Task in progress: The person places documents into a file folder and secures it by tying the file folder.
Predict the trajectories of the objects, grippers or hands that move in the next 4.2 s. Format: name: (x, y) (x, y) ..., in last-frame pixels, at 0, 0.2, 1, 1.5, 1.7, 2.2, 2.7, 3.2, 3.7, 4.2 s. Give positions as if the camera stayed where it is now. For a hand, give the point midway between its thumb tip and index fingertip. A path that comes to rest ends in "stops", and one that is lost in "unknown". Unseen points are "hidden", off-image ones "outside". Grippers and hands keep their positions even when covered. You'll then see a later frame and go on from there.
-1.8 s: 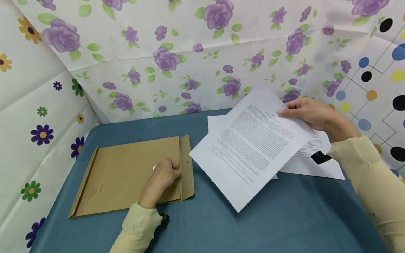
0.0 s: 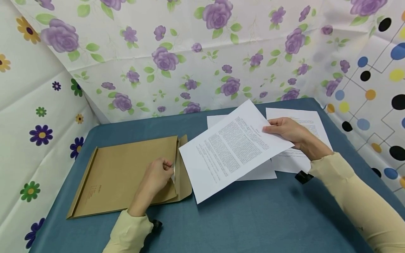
white printed sheet: (233, 148) (231, 148) (220, 145) (213, 146) (209, 149) (197, 159) (191, 163) (188, 164) (186, 165) (184, 165)
right hand: (256, 127) (255, 128) (246, 128) (240, 132) (234, 136) (222, 145) (215, 160) (206, 163) (197, 164) (190, 163)

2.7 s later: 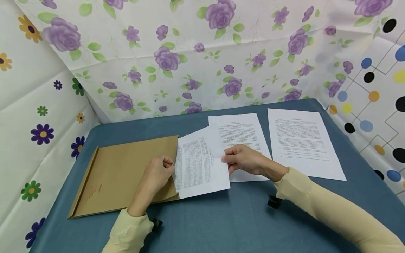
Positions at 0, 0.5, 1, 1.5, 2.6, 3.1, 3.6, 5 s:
white printed sheet: (192, 164) (190, 165) (188, 165) (185, 165) (182, 168) (179, 168) (177, 175) hidden
right hand: (217, 160) (208, 164) (198, 164) (191, 163) (186, 167) (181, 169) (177, 168) (192, 149)

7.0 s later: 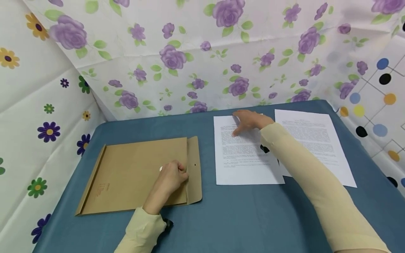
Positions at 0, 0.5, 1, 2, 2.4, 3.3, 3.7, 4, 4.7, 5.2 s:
white printed sheet: (246, 148) (246, 148) (245, 148) (245, 149) (246, 149) (231, 140) (237, 136) (237, 138) (236, 134) (243, 143)
left hand: (183, 172) (183, 172) (182, 172) (181, 171) (181, 171) (181, 170) (179, 171) (179, 169) (179, 166) (178, 165)
right hand: (230, 123) (231, 123) (231, 124) (240, 116) (245, 114) (263, 113) (268, 115) (268, 117) (265, 120) (269, 125)

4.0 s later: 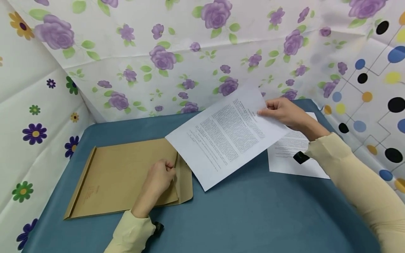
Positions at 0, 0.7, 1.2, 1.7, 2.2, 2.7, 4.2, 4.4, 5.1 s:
white printed sheet: (227, 136) (226, 133) (232, 141) (228, 147) (219, 144) (213, 147) (192, 164) (190, 165) (187, 165)
right hand: (257, 116) (254, 119) (257, 123) (254, 130) (248, 130) (241, 133) (220, 156) (215, 157) (201, 157)

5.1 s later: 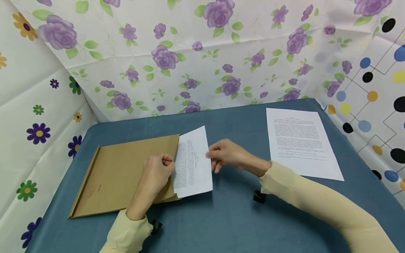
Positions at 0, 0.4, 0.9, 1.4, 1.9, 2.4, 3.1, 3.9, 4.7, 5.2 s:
white printed sheet: (189, 165) (186, 165) (185, 166) (183, 166) (182, 167) (182, 166) (178, 170) (176, 173) hidden hidden
left hand: (170, 162) (170, 162) (171, 161) (171, 161) (171, 161) (171, 162) (172, 162) (173, 163) (177, 168) (178, 171)
right hand: (203, 157) (195, 160) (191, 160) (188, 164) (186, 167) (185, 167) (177, 171) (179, 167) (191, 160) (213, 153)

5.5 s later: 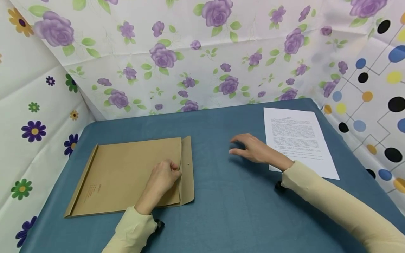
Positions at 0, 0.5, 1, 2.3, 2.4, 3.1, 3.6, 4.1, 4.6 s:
white printed sheet: (296, 139) (296, 139) (296, 139) (296, 139) (296, 139) (296, 140) (295, 140) (290, 144) (271, 147)
right hand: (227, 146) (252, 133) (267, 127) (280, 115) (279, 116) (279, 116) (280, 116) (284, 115) (278, 119)

